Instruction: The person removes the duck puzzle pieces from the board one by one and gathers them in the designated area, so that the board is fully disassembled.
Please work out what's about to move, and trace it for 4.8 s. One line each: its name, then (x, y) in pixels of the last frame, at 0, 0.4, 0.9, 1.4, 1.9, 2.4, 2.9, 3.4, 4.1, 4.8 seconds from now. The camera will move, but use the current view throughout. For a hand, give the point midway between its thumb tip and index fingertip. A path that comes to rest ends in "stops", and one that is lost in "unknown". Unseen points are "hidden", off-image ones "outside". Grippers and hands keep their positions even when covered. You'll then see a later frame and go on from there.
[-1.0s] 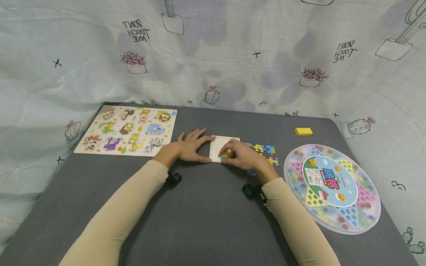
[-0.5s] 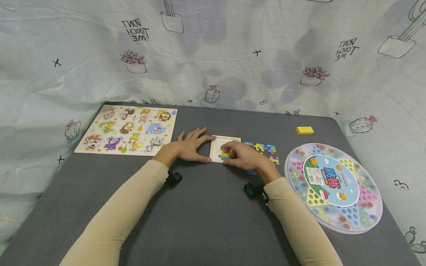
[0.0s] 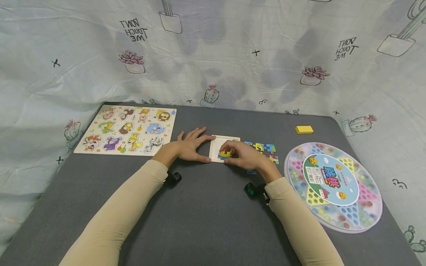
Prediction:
yellow and blue puzzle edge piece: (225, 154) (225, 154) (232, 149) (244, 152) (258, 155) (264, 161) (265, 166) (265, 168) stops
right hand: (220, 157) (220, 155) (228, 150) (239, 155) (253, 157) (260, 163) (261, 168) (261, 169) (261, 168) (252, 159)

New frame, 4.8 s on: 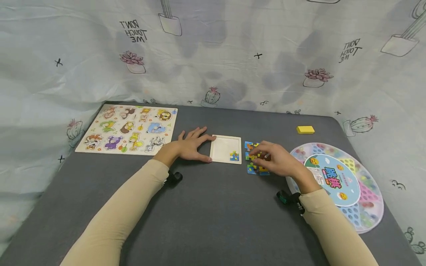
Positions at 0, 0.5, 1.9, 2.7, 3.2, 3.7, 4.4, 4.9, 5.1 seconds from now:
blue and green puzzle corner piece: (234, 157) (234, 157) (233, 157) (232, 156) (236, 155) (247, 154) (269, 158) (275, 164) (277, 168)
right hand: (251, 160) (239, 154) (229, 152) (229, 156) (234, 154) (246, 155) (266, 160) (274, 164) (275, 166)

